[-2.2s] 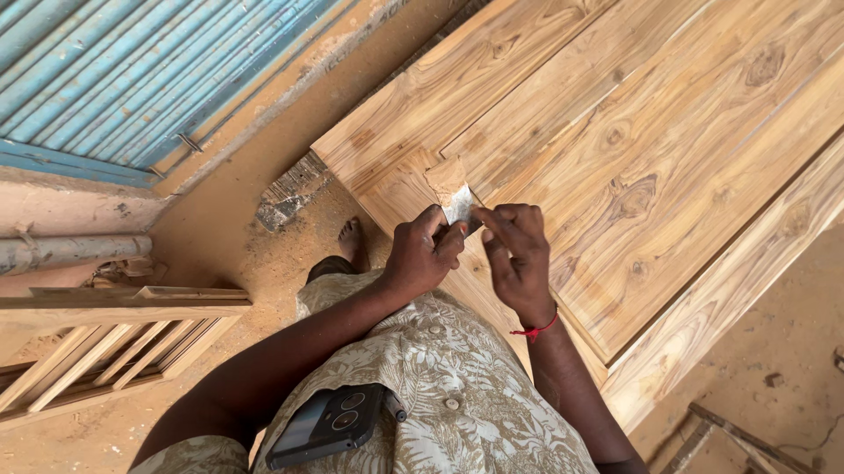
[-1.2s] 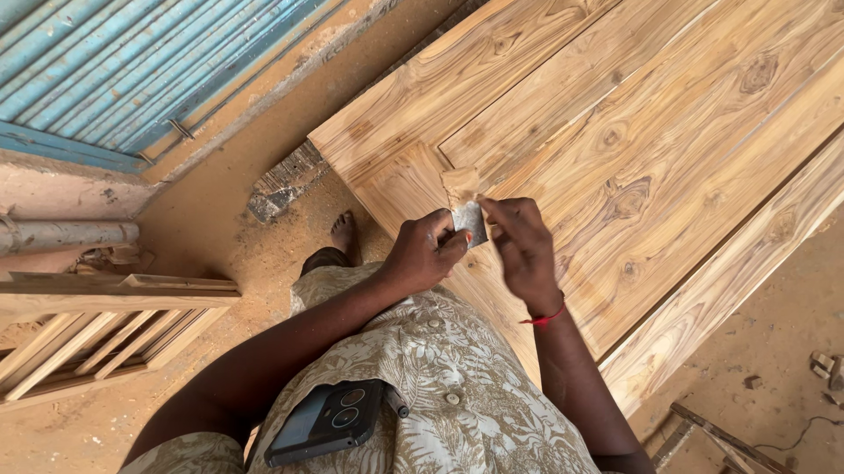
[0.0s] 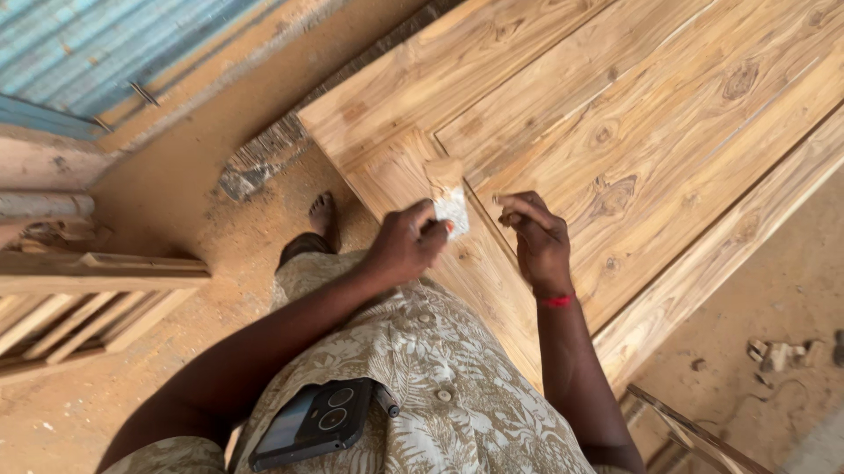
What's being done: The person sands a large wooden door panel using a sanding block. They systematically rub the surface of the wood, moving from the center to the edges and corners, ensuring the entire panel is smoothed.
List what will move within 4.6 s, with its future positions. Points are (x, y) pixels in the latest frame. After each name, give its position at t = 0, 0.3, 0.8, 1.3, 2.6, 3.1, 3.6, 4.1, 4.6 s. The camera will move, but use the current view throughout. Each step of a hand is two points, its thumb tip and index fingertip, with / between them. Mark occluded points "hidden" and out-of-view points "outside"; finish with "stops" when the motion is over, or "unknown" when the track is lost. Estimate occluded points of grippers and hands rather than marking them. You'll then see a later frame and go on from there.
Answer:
small metal scraper with wood putty: (448, 198) (392, 193) (357, 189) (355, 184) (336, 178) (337, 173) (335, 170) (336, 166) (342, 165)
left hand: (447, 225)/(437, 233) (400, 216)/(387, 229) (368, 209)/(366, 219) (364, 205)/(362, 213) (348, 202)/(350, 199) (349, 198)/(347, 208) (346, 197)/(344, 203) (345, 189)/(344, 197) (352, 188)/(347, 199)
right hand: (514, 219)/(501, 202) (491, 218)/(471, 188) (476, 198)/(457, 173) (474, 192)/(462, 185) (476, 213)/(463, 179) (445, 212)/(458, 172) (442, 201)/(463, 181) (427, 203)/(459, 166) (435, 205)/(464, 176)

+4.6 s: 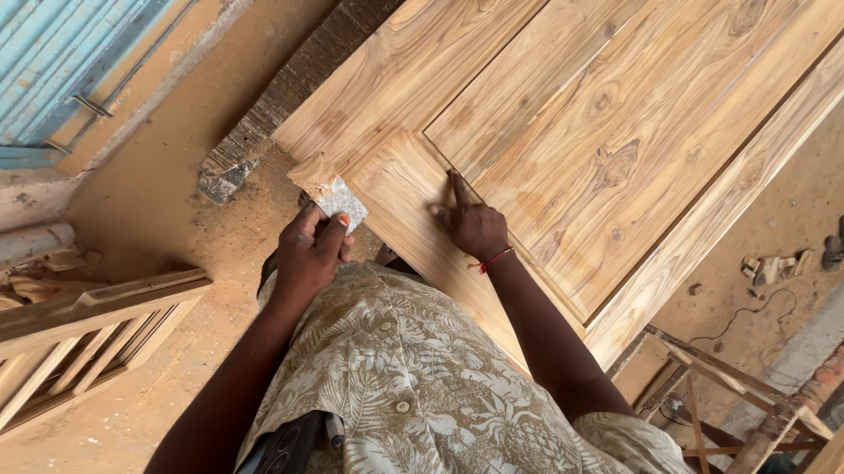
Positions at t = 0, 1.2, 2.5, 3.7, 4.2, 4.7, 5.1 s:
small metal scraper with wood putty: (331, 195) (334, 201) (337, 203) (424, 213) (436, 225) (405, 219) (371, 218)
left hand: (346, 218)/(343, 229) (344, 224)/(345, 234) (347, 223)/(342, 237) (426, 240)/(416, 247) (437, 251)/(428, 257) (409, 243)/(403, 249) (380, 239)/(374, 250)
right hand: (433, 210)/(459, 171) (408, 175)/(448, 171) (479, 191)/(454, 171) (462, 251)/(469, 210) (468, 255)/(448, 220) (489, 221)/(472, 206) (491, 192)/(460, 174)

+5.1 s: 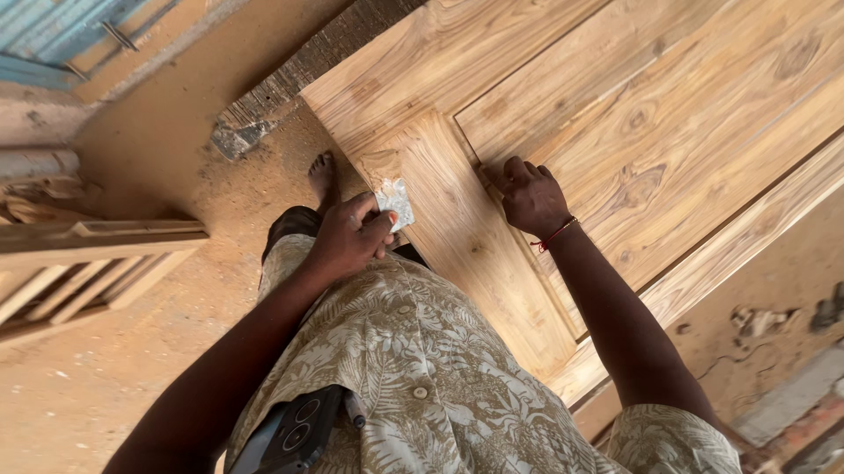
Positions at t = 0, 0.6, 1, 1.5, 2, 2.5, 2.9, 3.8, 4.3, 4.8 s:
small metal scraper with wood putty: (389, 192) (368, 190) (361, 188) (360, 189) (369, 192) (361, 189) (398, 193) (527, 161) (511, 174) (560, 155)
left hand: (395, 216)/(386, 226) (375, 215)/(372, 223) (369, 213)/(364, 226) (367, 213)/(364, 223) (375, 215)/(367, 226) (370, 215)/(368, 222) (404, 215)/(398, 224) (438, 166)/(432, 159) stops
right hand: (513, 191)/(485, 167) (512, 183)/(483, 178) (508, 186)/(481, 164) (497, 203)/(480, 165) (506, 190)/(477, 163) (541, 197)/(524, 154) (532, 204)/(510, 179) (540, 178)/(519, 162) (525, 193)/(511, 173) (569, 158)/(537, 153)

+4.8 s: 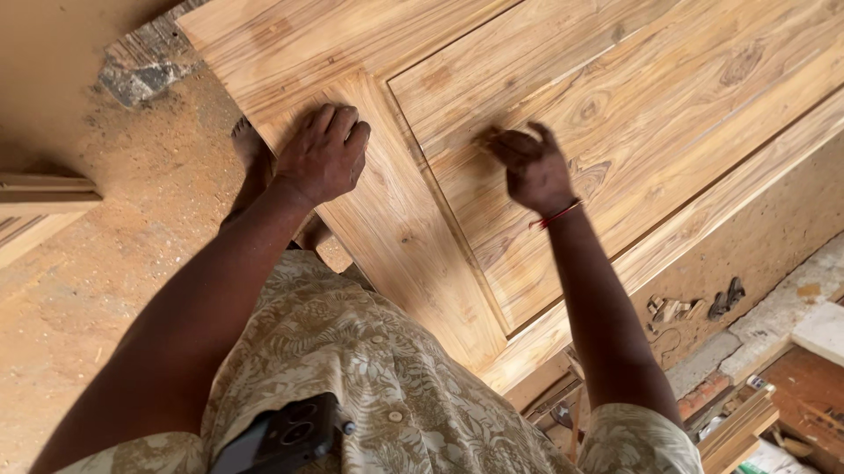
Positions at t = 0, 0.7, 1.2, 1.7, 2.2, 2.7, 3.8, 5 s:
small metal scraper with wood putty: (504, 142) (498, 121) (550, 114) (545, 98) (548, 90) (526, 155) (526, 115) (457, 182)
right hand: (513, 147)/(480, 138) (503, 135)/(489, 113) (549, 120)/(541, 99) (553, 115)/(537, 97) (552, 99)/(541, 79) (530, 164)/(530, 140) (525, 122)/(512, 103) (464, 193)/(451, 173)

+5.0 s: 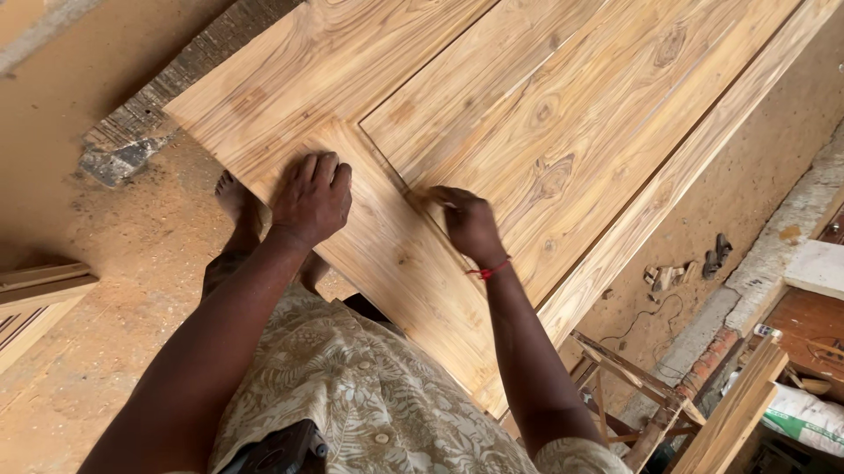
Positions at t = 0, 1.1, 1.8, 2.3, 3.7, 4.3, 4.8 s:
small metal scraper with wood putty: (439, 199) (478, 12) outside outside outside (378, 132) (436, 220)
left hand: (348, 183)/(340, 174) (247, 63)/(222, 59) (256, 62)/(231, 67) (257, 67)/(232, 71) (207, 113)/(186, 84) (201, 184)/(188, 175) (192, 178)/(187, 185)
right hand: (447, 207)/(432, 192) (480, 23)/outside outside outside outside (387, 146)/(370, 120) (442, 228)/(434, 208)

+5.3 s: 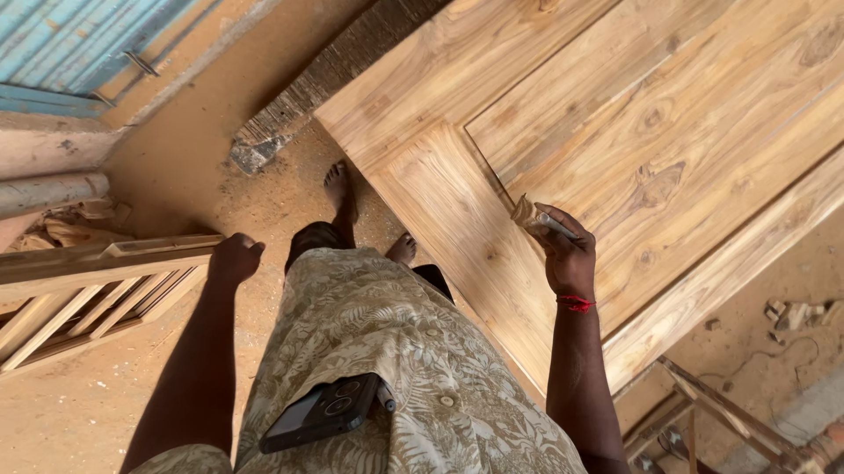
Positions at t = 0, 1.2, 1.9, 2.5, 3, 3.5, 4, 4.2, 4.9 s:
small metal scraper with wood putty: (539, 220) (511, 251) (537, 310) (579, 340) (650, 262) (655, 260) (633, 277) (598, 298) (575, 339)
left hand: (263, 244)/(252, 247) (309, 220)/(297, 217) (305, 261)/(300, 260) (354, 268)/(348, 263) (335, 289)/(323, 283) (319, 273)/(312, 271) (330, 262)/(323, 259) (336, 259)/(328, 255) (361, 268)/(352, 262)
right hand: (548, 228)/(542, 207) (515, 274)/(506, 255) (537, 318)/(532, 300) (582, 349)/(580, 330) (655, 270)/(650, 256) (663, 272)/(650, 253) (639, 289)/(623, 270) (600, 309)/(591, 292) (574, 350)/(578, 329)

